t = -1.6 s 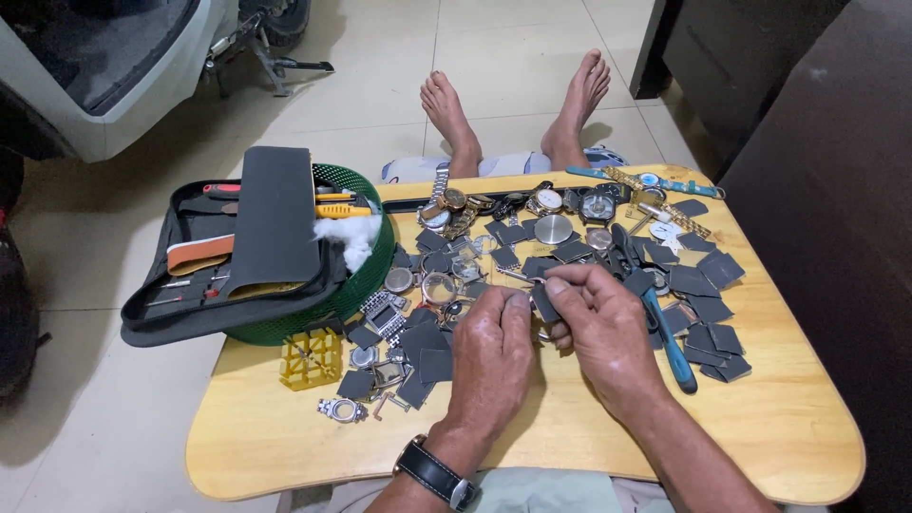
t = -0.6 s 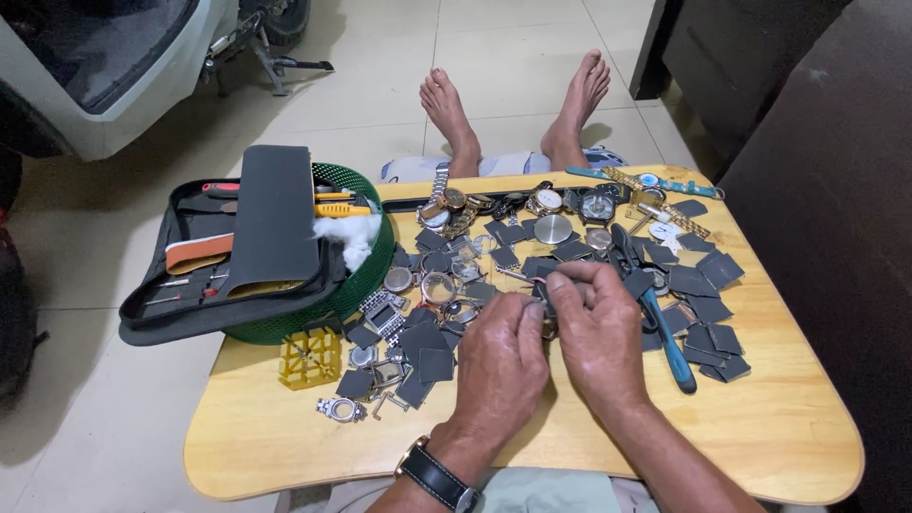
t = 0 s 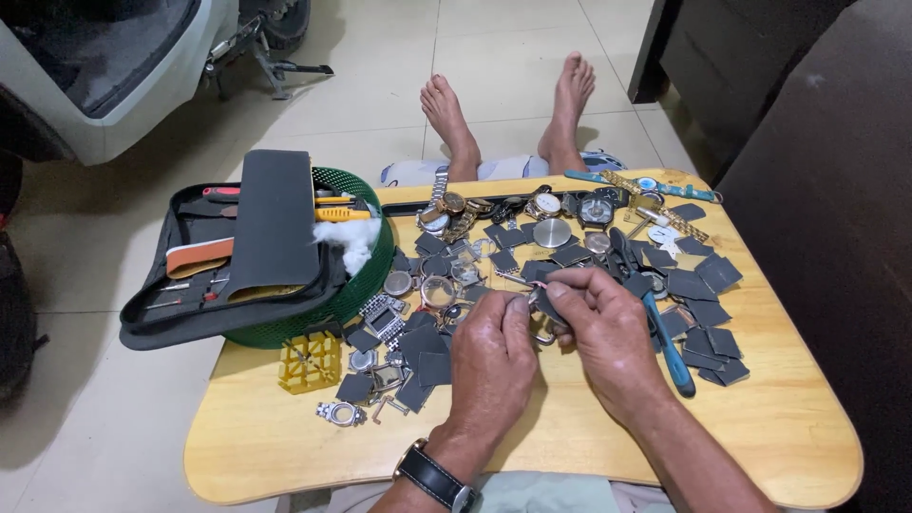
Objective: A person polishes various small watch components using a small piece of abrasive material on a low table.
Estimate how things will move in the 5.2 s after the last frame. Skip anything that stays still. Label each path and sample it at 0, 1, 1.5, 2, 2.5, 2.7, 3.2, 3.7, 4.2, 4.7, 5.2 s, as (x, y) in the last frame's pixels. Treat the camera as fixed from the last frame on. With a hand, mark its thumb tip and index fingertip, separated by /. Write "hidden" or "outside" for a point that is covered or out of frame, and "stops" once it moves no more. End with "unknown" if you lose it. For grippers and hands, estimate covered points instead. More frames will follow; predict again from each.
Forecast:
left hand: (520, 306)/(530, 314) (536, 316)/(539, 329) (534, 317)/(537, 328) (527, 308)/(534, 322) (530, 310)/(535, 325) (526, 309)/(531, 322) (523, 306)/(528, 318) (527, 308)/(531, 325) (529, 312)/(532, 324) stops
right hand: (551, 293)/(543, 284) (553, 292)/(551, 274) (550, 296)/(551, 273) (544, 296)/(541, 279) (547, 296)/(546, 276) (545, 297)/(541, 281) (541, 300)/(539, 281) (546, 300)/(543, 282) (546, 298)/(543, 280) (549, 296)/(551, 264) (550, 295)/(560, 272)

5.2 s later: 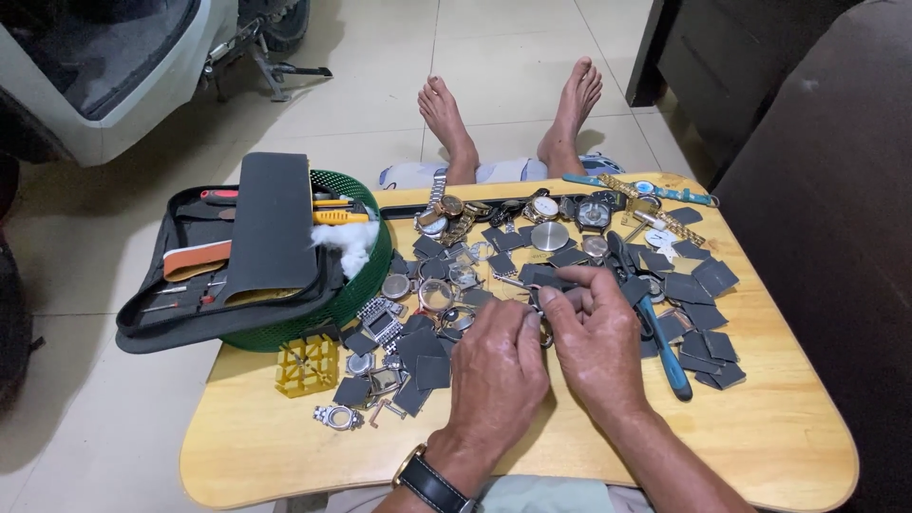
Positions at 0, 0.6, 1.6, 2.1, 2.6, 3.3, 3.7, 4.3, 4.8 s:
small dark gray sandpaper piece: (536, 299) (536, 299) (541, 298) (538, 299) (538, 303) (541, 317) (546, 314) (550, 305) (556, 298)
right hand: (548, 299)/(557, 275) (549, 304)/(560, 279) (549, 294)/(545, 302) (546, 302)/(538, 293) (547, 300)/(532, 288) (544, 312)/(525, 283) (551, 310)/(547, 278) (545, 318)/(538, 289) (566, 294)/(553, 271)

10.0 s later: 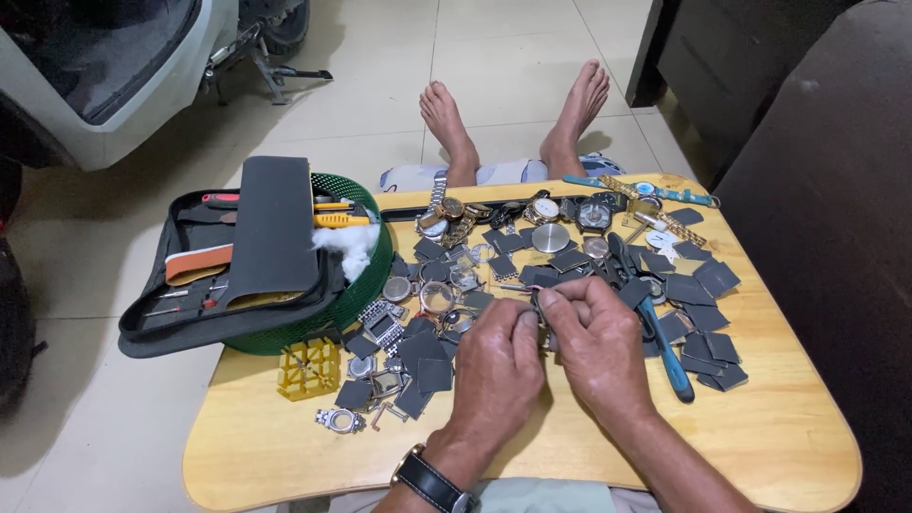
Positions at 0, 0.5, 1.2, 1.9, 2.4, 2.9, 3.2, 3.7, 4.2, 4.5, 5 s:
right hand: (545, 301)/(546, 304) (545, 306)/(542, 299) (543, 298)/(539, 289) (542, 301)/(537, 291) (542, 298)/(544, 288) (538, 300)/(534, 296) (539, 304)/(530, 287) (540, 300)/(533, 292) (541, 291)/(535, 288) stops

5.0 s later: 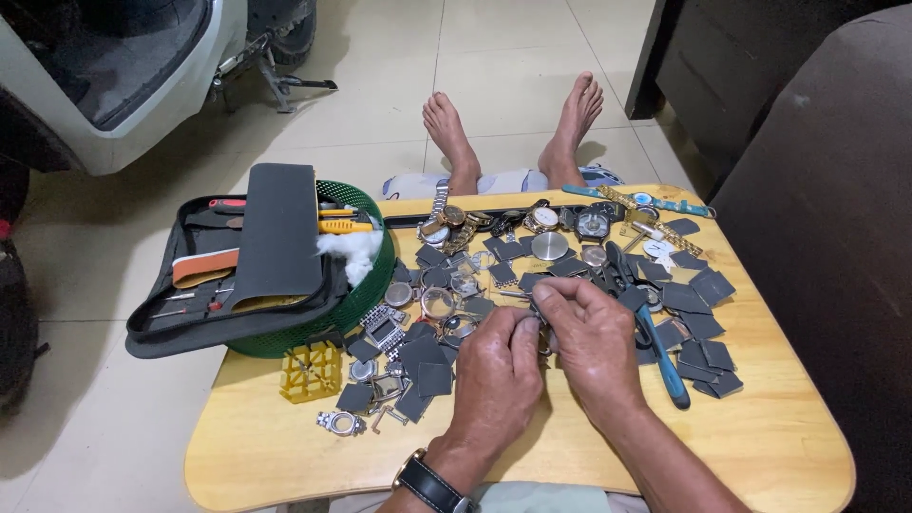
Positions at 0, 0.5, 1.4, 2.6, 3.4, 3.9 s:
right hand: (538, 296)/(534, 289) (542, 297)/(539, 294) (540, 302)/(537, 301) (536, 305)/(535, 302) (535, 308)/(528, 290) (540, 287)/(535, 313)

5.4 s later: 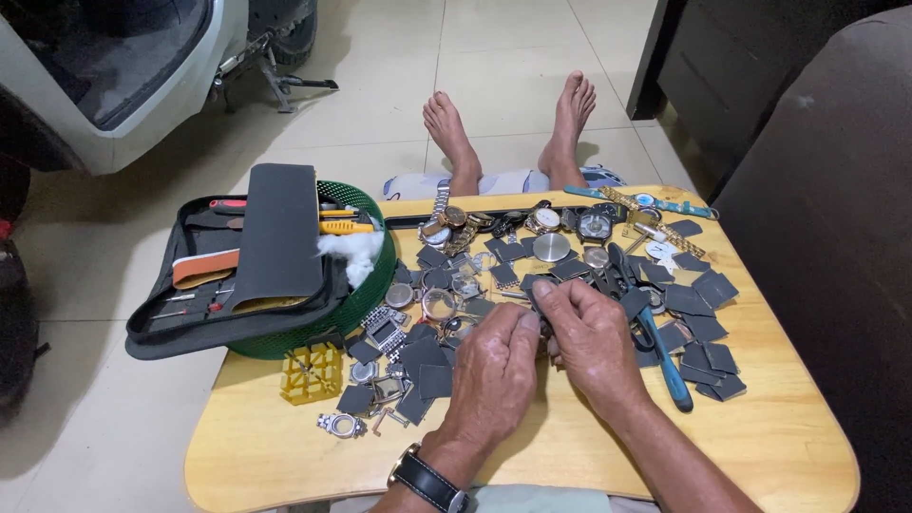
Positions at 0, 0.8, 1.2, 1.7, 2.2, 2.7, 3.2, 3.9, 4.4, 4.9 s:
left hand: (529, 319)/(535, 343) (534, 330)/(537, 336) (540, 336)/(541, 336) (539, 337)/(541, 336) (534, 333)/(539, 341) stops
right hand: (541, 290)/(541, 321) (540, 300)/(536, 310) (547, 295)/(542, 313) (552, 293)/(549, 307) (546, 298)/(544, 307) (542, 300)/(539, 301) (540, 302)/(538, 297) (543, 299)/(543, 295) stops

